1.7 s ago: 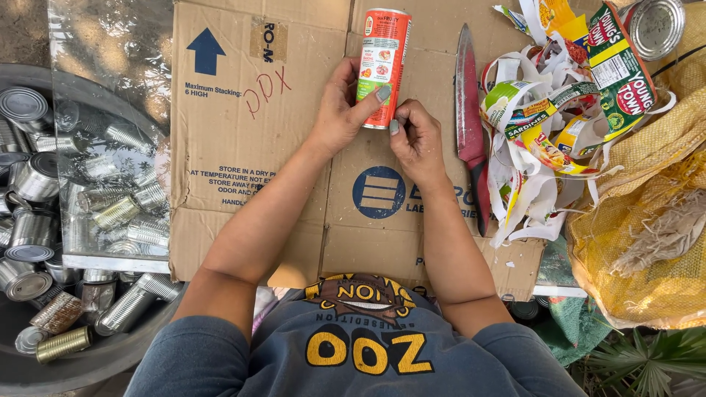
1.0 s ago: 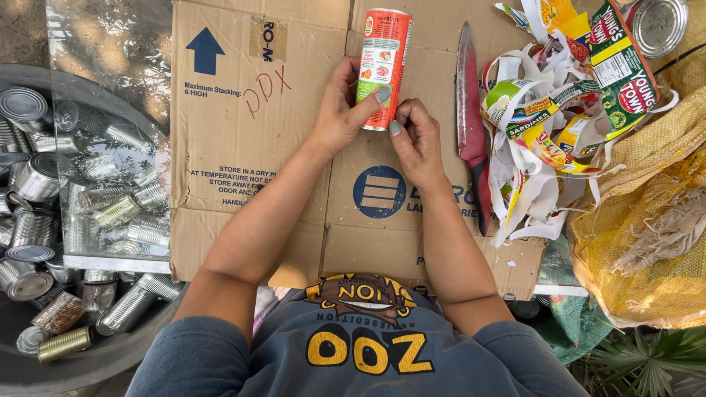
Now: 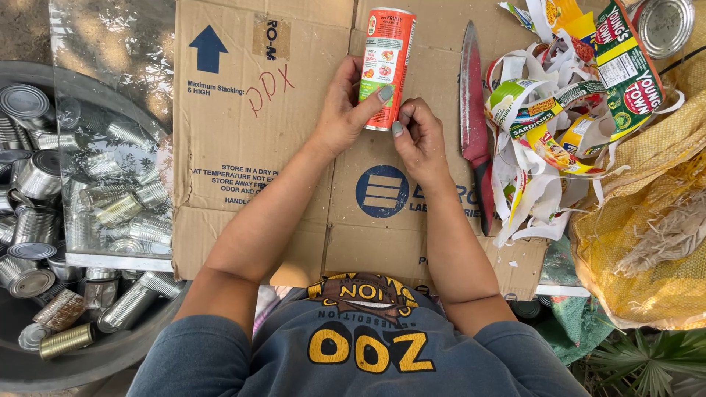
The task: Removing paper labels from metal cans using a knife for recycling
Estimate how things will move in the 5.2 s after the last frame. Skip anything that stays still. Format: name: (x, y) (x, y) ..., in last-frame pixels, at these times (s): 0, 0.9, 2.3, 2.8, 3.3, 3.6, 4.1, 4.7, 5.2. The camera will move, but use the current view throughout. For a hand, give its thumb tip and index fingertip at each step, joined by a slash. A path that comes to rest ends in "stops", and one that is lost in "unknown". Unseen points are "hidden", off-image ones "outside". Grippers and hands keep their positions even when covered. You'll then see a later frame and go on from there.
orange labeled can: (385, 68) (380, 65) (374, 70) (386, 91) (391, 96) (388, 93) (389, 95) (386, 93) (393, 131)
red kitchen knife: (475, 125) (475, 125) (472, 137) (455, 127) (402, 127) (400, 126) (394, 125) (415, 125) (450, 117)
left hand: (384, 98)/(377, 71) (388, 97)/(373, 62) (379, 93)/(369, 59) (378, 94)/(383, 84) (376, 95)/(385, 91) (374, 86)/(386, 82) (372, 87)/(387, 86) (372, 85)/(386, 85) (379, 106)/(420, 95)
right hand: (395, 128)/(399, 123) (405, 120)/(410, 106) (464, 177)/(488, 137) (449, 170)/(463, 142) (416, 166)/(412, 156) (415, 164)/(415, 150) (409, 165)/(406, 156) (418, 158)/(414, 151) (453, 137)/(455, 113)

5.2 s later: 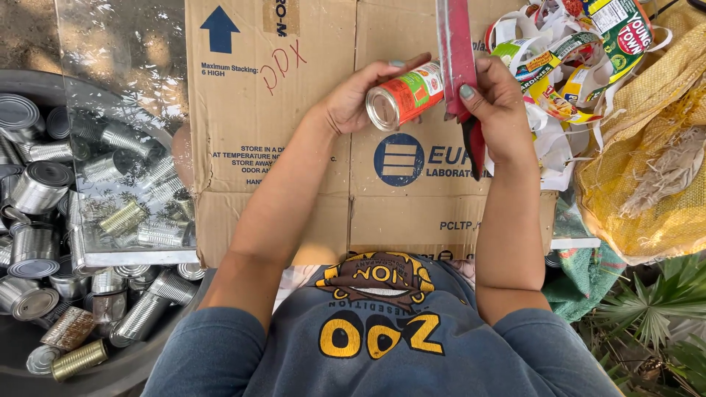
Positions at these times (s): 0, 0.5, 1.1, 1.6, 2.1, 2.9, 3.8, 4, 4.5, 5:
orange labeled can: (408, 94) (409, 82) (409, 108) (406, 112) (412, 113) (414, 113) (405, 114) stops
red kitchen knife: (459, 75) (487, 91) (463, 52) (455, 52) (465, 52) (468, 52) (453, 51) (452, 53) (466, 62) (451, 53)
left hand: (396, 69)/(429, 60) (406, 97)/(413, 70) (409, 76)/(425, 65) (410, 76)/(425, 76) (412, 79)/(419, 63) (410, 79)/(425, 69) (405, 74)/(425, 83) (406, 75)/(423, 83) (400, 74)/(416, 83) (398, 75)/(418, 86)
right hand: (463, 93)/(464, 69) (484, 108)/(494, 91) (427, 77)/(458, 40) (434, 74)/(445, 49) (440, 78)/(461, 43) (446, 74)/(463, 41) (436, 76)/(442, 50) (435, 76)/(440, 51) (457, 75)/(461, 42) (426, 78)/(438, 47)

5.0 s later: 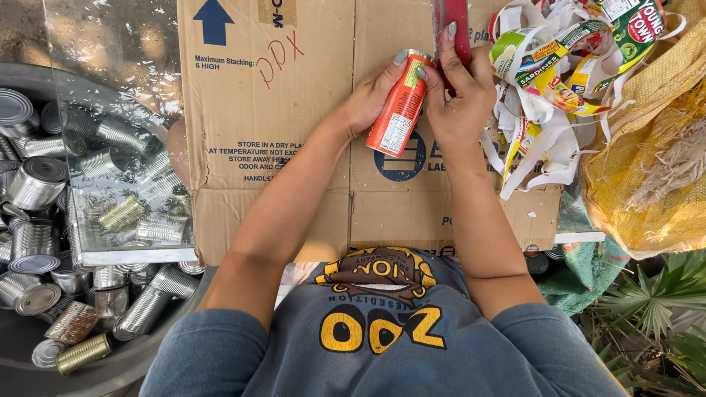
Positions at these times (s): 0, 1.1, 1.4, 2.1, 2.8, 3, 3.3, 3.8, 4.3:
orange labeled can: (400, 103) (408, 74) (405, 57) (369, 24) (369, 29) stops
red kitchen knife: (453, 39) (470, 51) (469, 37) stops
left hand: (398, 62)/(419, 73) (388, 58)/(407, 34) (350, 65)/(377, 23) (379, 50)/(366, 5) (380, 54)/(359, 9) stops
right hand: (427, 65)/(440, 31) (450, 57)/(449, 39) (423, 84)/(423, 29) (403, 76)/(402, 55) (404, 74)/(404, 62) (408, 72)/(404, 61) (406, 75)/(406, 65) (407, 77)/(408, 66) (406, 70)/(411, 64)

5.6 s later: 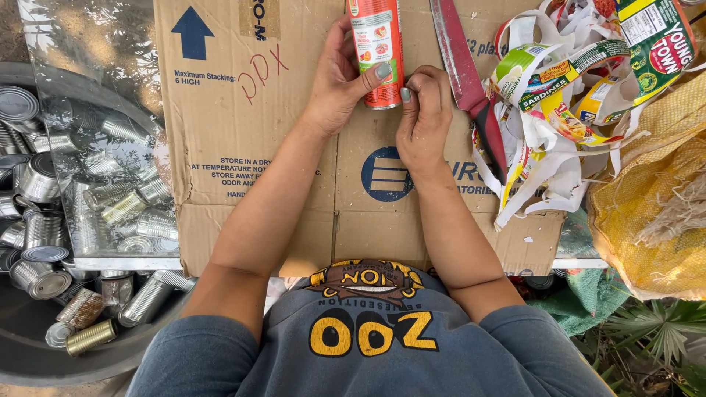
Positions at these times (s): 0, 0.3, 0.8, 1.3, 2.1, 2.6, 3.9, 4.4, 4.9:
orange labeled can: (377, 47) (380, 49) (382, 51) (381, 51) (384, 54) (390, 60) (382, 60) stops
left hand: (386, 76)/(361, 17) (387, 77)/(368, 20) (385, 76)/(373, 22) (384, 76)/(372, 24) (384, 80)/(376, 27) (380, 85)/(387, 41) (384, 92)/(372, 15) (383, 87)/(371, 13) (389, 94)/(376, 16)
right hand: (405, 92)/(408, 83) (411, 94)/(409, 87) (412, 93)/(408, 93) (421, 96)/(412, 90) (415, 90)/(410, 92) (415, 94)/(411, 101) (391, 125)/(411, 82) (397, 120)/(410, 85) (395, 126)/(413, 90)

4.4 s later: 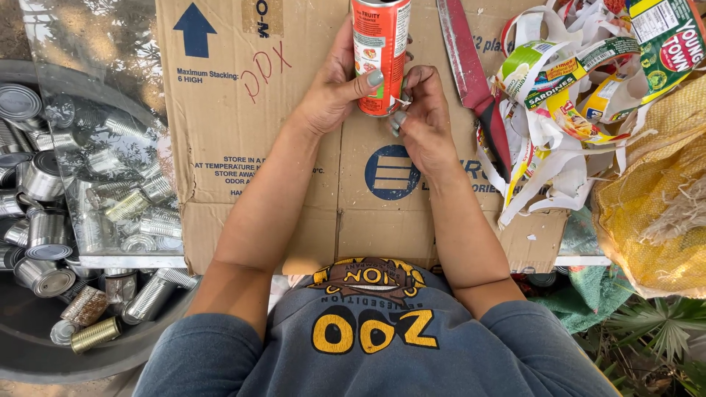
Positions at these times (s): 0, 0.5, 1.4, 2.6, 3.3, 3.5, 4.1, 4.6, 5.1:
orange labeled can: (379, 55) (383, 57) (383, 56) (374, 61) (381, 66) (383, 68) (378, 74) (381, 83) (385, 85)
left hand: (382, 85)/(370, 9) (388, 92)/(375, 12) (389, 87)/(373, 12) (391, 86)/(369, 16) (383, 87)/(382, 32) (382, 90)/(384, 34) (390, 88)/(387, 54) (383, 93)/(395, 67) (383, 84)/(394, 62)
right hand: (396, 118)/(410, 83) (395, 125)/(413, 88) (395, 118)/(411, 85) (401, 99)/(406, 98) (410, 101)/(413, 100) (416, 102)/(419, 99) (392, 102)/(398, 107) (418, 97)/(414, 105) (472, 97)/(427, 97)

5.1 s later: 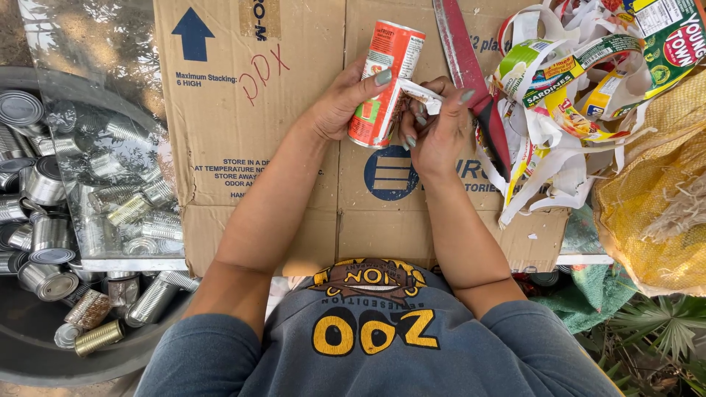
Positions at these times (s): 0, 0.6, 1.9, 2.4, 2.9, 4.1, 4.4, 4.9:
orange labeled can: (385, 84) (384, 98) (386, 98) (386, 102) (383, 105) (379, 113) (368, 103) (384, 99)
left hand: (383, 83)/(394, 61) (391, 91)/(401, 78) (390, 81)/(396, 50) (395, 82)/(402, 65) (395, 82)/(404, 77) (397, 89)/(404, 91) (369, 66)/(396, 89) (383, 73)/(396, 77)
right hand: (472, 95)/(427, 96) (408, 97)/(409, 114) (397, 126)/(433, 76) (413, 115)/(416, 101) (411, 103)/(417, 109) (410, 103)/(413, 121) (469, 81)/(450, 102) (455, 94)/(434, 98)

